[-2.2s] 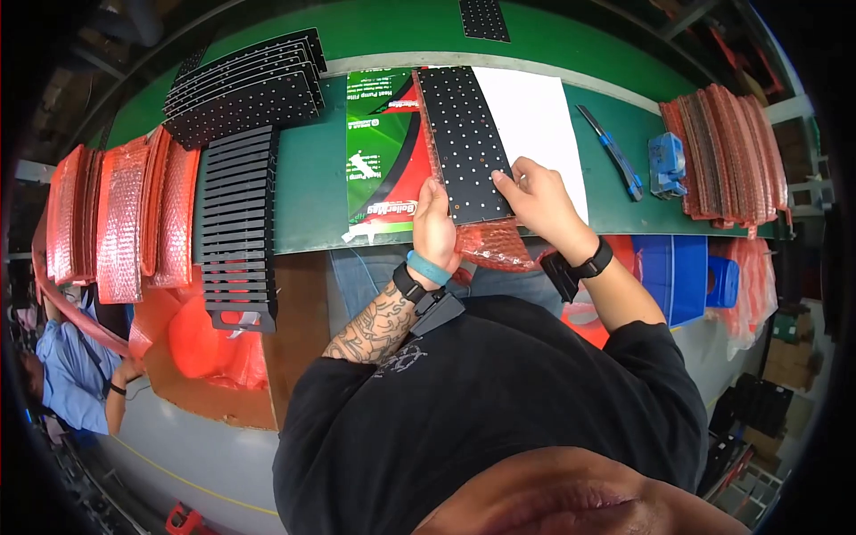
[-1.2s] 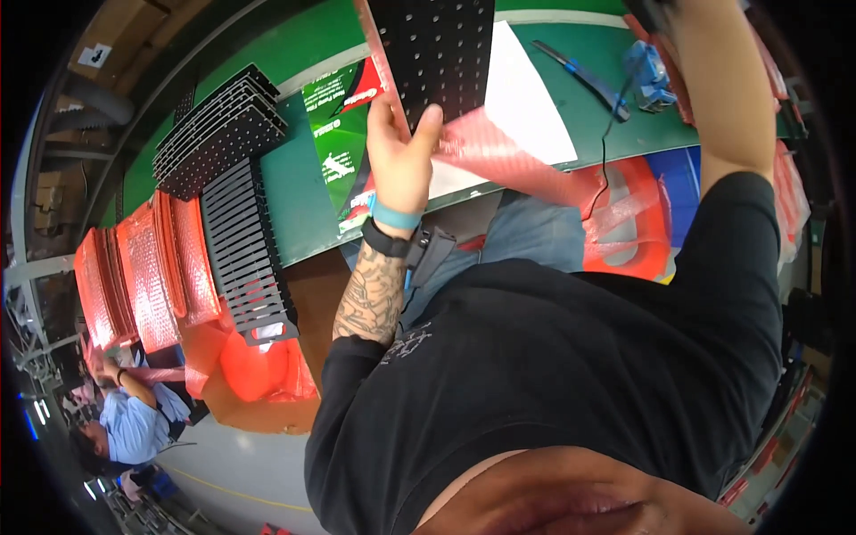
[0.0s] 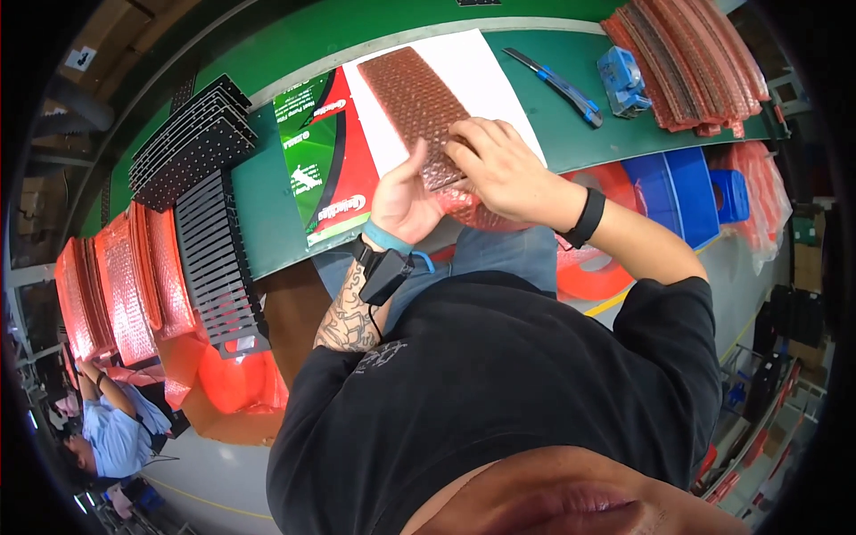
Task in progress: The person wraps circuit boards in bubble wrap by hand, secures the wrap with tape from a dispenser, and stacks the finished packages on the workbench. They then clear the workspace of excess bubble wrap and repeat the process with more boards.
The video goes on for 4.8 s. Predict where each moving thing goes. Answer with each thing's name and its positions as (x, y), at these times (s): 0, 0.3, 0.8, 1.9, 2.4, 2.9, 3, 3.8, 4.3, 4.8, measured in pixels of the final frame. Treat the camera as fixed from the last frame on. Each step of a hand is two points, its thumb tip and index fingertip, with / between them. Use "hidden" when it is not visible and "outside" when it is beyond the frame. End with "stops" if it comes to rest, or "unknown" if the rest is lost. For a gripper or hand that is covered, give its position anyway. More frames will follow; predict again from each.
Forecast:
bubble-wrapped bundle of circuit boards: (417, 114) (412, 118) (392, 116) (387, 130) (401, 106) (411, 33) (432, 12) (414, 124) stops
black circuit board: (479, 3) (479, 3) (490, 3) (360, 124) (364, 104) (387, 87) (430, 34) hidden hidden hidden
pink bubble wrap strip: (475, 210) (479, 205) (466, 192) (461, 202) (478, 221) (499, 141) (512, 139) (480, 210) (480, 212) (470, 208)
left hand: (426, 155)/(454, 133) (435, 176)/(447, 148) (416, 167)/(419, 141) (387, 156)/(401, 137) (438, 184)/(413, 147) (436, 98)/(436, 76) (441, 79)/(447, 62) (417, 163)/(458, 153) (434, 173)/(449, 156) (434, 175)/(444, 160)
right hand: (466, 177)/(451, 144) (467, 16)/(477, 21) outside (439, 126)/(426, 105) (361, 12)/outside outside outside (457, 174)/(437, 136) (449, 159)/(453, 111) (455, 143)/(451, 154)

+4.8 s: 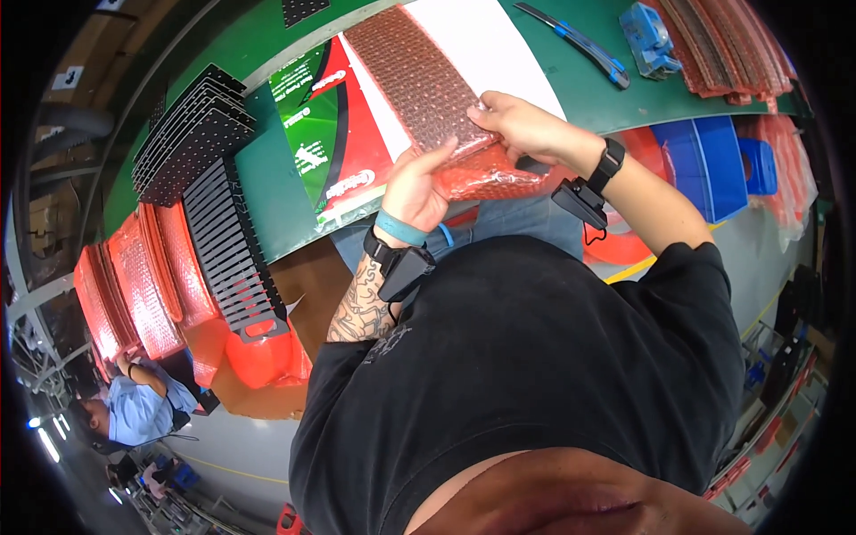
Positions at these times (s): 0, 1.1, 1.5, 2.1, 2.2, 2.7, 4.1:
bubble-wrapped bundle of circuit boards: (417, 83) (399, 92) (382, 103) (395, 100) (393, 101) (405, 102) (406, 68)
black circuit board: (305, 11) outside (404, 76) (401, 94) (397, 96) (410, 98) hidden
pink bubble wrap strip: (488, 175) (460, 191) (461, 190) (463, 193) (465, 194) (474, 205) (508, 162)
left hand: (446, 141)/(457, 124) (418, 161)/(415, 135) (392, 144)/(414, 126) (386, 145)/(410, 125) (404, 145)/(413, 125) (439, 168)/(415, 135) (415, 113)/(471, 96)
right hand: (467, 105)/(465, 117) outside (434, 77)/(438, 49) (436, 106)/(442, 70) (435, 108)/(443, 72) (377, 32)/(368, 18) (455, 114)/(425, 79)

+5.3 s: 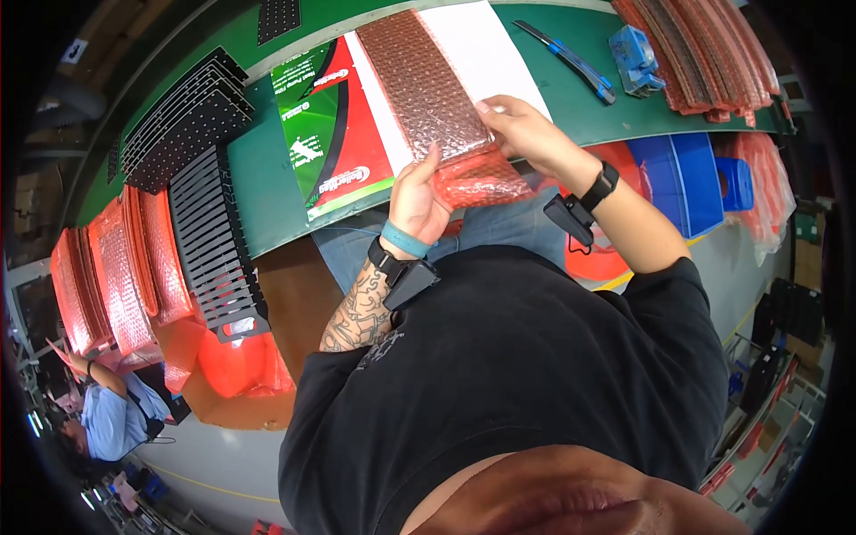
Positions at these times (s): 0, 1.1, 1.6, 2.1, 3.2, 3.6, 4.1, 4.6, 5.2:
bubble-wrapped bundle of circuit boards: (423, 88) (420, 90) (425, 90) (429, 88) (421, 88) (426, 92) (414, 97) (409, 103) (419, 98)
black circuit board: (278, 17) (278, 17) (278, 17) (278, 17) (278, 17) outside (416, 40) (421, 87) (422, 86)
pink bubble wrap strip: (481, 182) (484, 186) (488, 182) (493, 190) (486, 187) (492, 196) (479, 193) stops
left hand: (426, 141)/(458, 136) (416, 145)/(458, 132) (460, 153)/(466, 135) (459, 155)/(461, 138) (449, 163)/(447, 142) (450, 171)/(444, 154) (427, 157)/(434, 143) (412, 158)/(429, 144) (440, 157)/(437, 141)
right hand: (473, 110)/(471, 101) (460, 118)/(457, 114) (468, 127)/(457, 128) (482, 160)/(465, 159) outside outside (481, 58)/(479, 32) (458, 107)/(465, 77) (431, 63)/(431, 23)

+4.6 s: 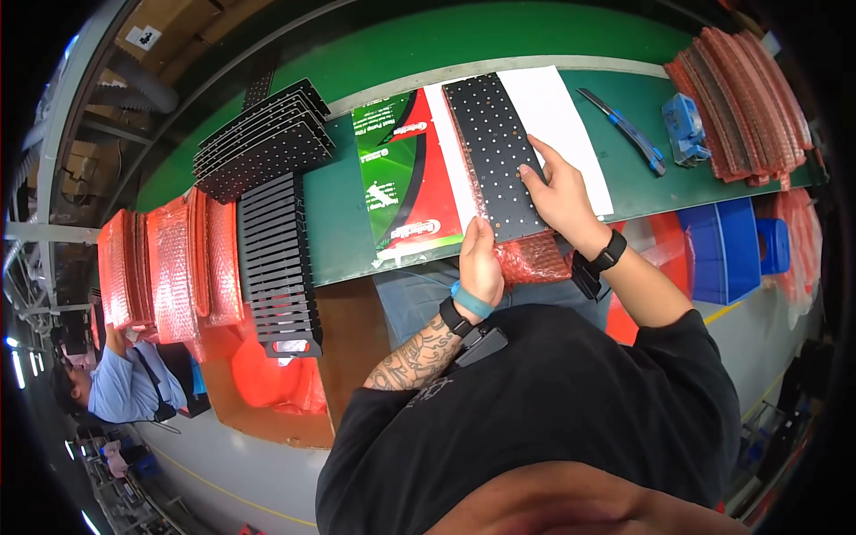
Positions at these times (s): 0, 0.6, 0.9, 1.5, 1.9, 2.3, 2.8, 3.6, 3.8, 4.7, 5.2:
bubble-wrapped bundle of circuit boards: (481, 163) (492, 160) (492, 165) (495, 159) (500, 150) (489, 64) (519, 95) (495, 172) (497, 173) (517, 164) (513, 171)
black circuit board: (498, 154) (500, 153) (483, 160) (452, 157) (446, 162) (397, 211) hidden hidden hidden hidden hidden
pink bubble wrap strip: (532, 259) (537, 260) (540, 263) (547, 261) (553, 264) (542, 177) (578, 173) (567, 261) (549, 261) (554, 259) (549, 267)
left hand: (479, 216)/(495, 205) (506, 220)/(504, 203) (512, 224)/(505, 208) (515, 224)/(510, 213) (516, 227)/(507, 212) (477, 132)/(473, 116) (542, 123)/(562, 114) (499, 192)/(534, 184) (520, 215)/(536, 203) (522, 243)/(500, 239) (522, 245)/(501, 234)
right hand: (525, 173)/(533, 143) (502, 125)/(504, 86) (480, 106)/(465, 76) (485, 104)/(468, 76) (493, 87)/(473, 73) (614, 31)/outside (598, 107)/(564, 92) (529, 232)/(520, 184) (536, 223)/(539, 190) (504, 183)/(515, 171) (518, 196)/(520, 186)

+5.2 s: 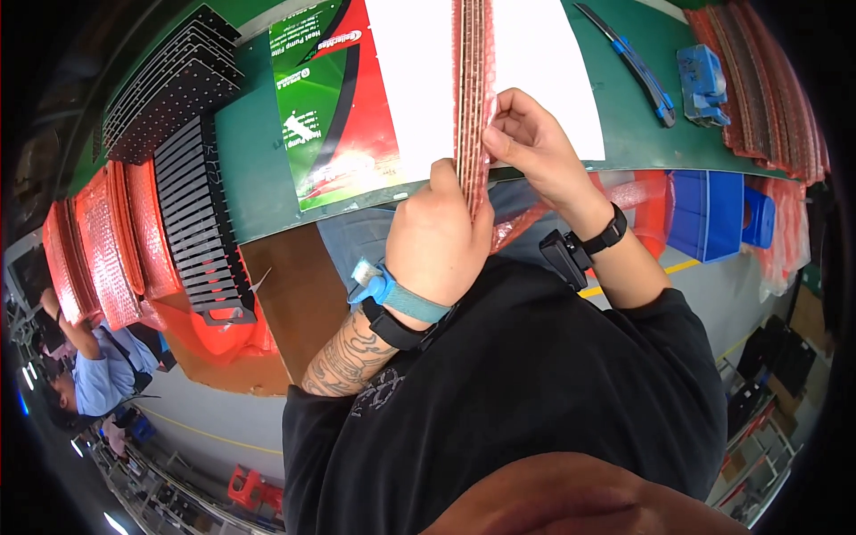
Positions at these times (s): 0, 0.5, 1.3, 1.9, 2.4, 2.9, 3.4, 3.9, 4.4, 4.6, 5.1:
bubble-wrapped bundle of circuit boards: (472, 100) (468, 110) (459, 41) (458, 31) (467, 44) stops
pink bubble wrap strip: (515, 227) (513, 218) (513, 200) (500, 218) (514, 219) (535, 195) (527, 190) (525, 195) (529, 195) (517, 183) (506, 153)
blue utility knife: (629, 62) (629, 62) (629, 62) (629, 62) (629, 62) (612, 41) (560, 145) (612, 148) (619, 47) (630, 51) (630, 51)
left hand: (482, 195)/(453, 180) (481, 197)/(451, 176) (474, 114)/(486, 101) (445, 76)/(422, 76) (478, 160)/(463, 121) (487, 166)/(470, 137) (478, 167)/(470, 133) (478, 172)/(464, 135) (479, 176)/(467, 134) (480, 178)/(467, 133) (488, 186)/(488, 149)
right hand: (480, 130)/(483, 116) (474, 132)/(476, 114) (525, 254)/(522, 259) (507, 264)/(502, 262) (548, 227)/(544, 217) (630, 57)/(637, 39) (551, 153)/(533, 135) (612, 145)/(603, 130) (621, 45)/(627, 33) outside outside

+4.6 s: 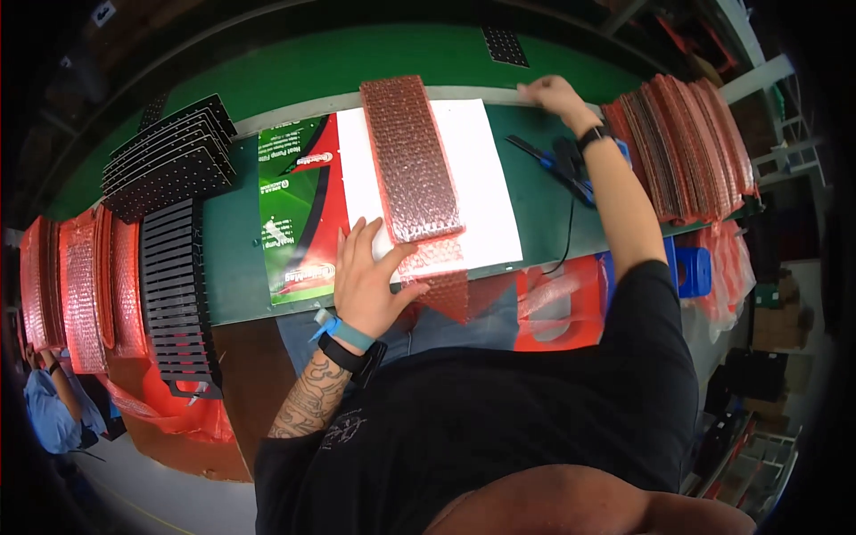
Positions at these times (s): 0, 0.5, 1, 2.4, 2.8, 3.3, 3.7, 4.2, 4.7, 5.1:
black circuit board: (506, 47) (525, 42) (159, 193) hidden hidden hidden hidden hidden hidden hidden
pink bubble wrap strip: (452, 289) (442, 265) (451, 294) (383, 316) (418, 327) (478, 322) (463, 298) (490, 284) (500, 289) (472, 298)
left hand: (422, 286)/(412, 250) (428, 292)/(428, 262) (429, 295)/(427, 288) (373, 366)/(373, 342) (416, 423)/(418, 376) (396, 380)/(398, 358) (372, 297)/(369, 296) (385, 291)/(382, 265) (468, 300)/(475, 294) (408, 302)/(415, 297)
right hand: (521, 92)/(531, 89) (535, 44)/(538, 45) (255, 143)/(233, 116) (495, 294)/(508, 270) (457, 261)/(465, 230) (526, 266)/(527, 260) (532, 332)/(533, 325) (525, 324)/(529, 307) (518, 314)/(513, 291) (509, 301)/(506, 279)

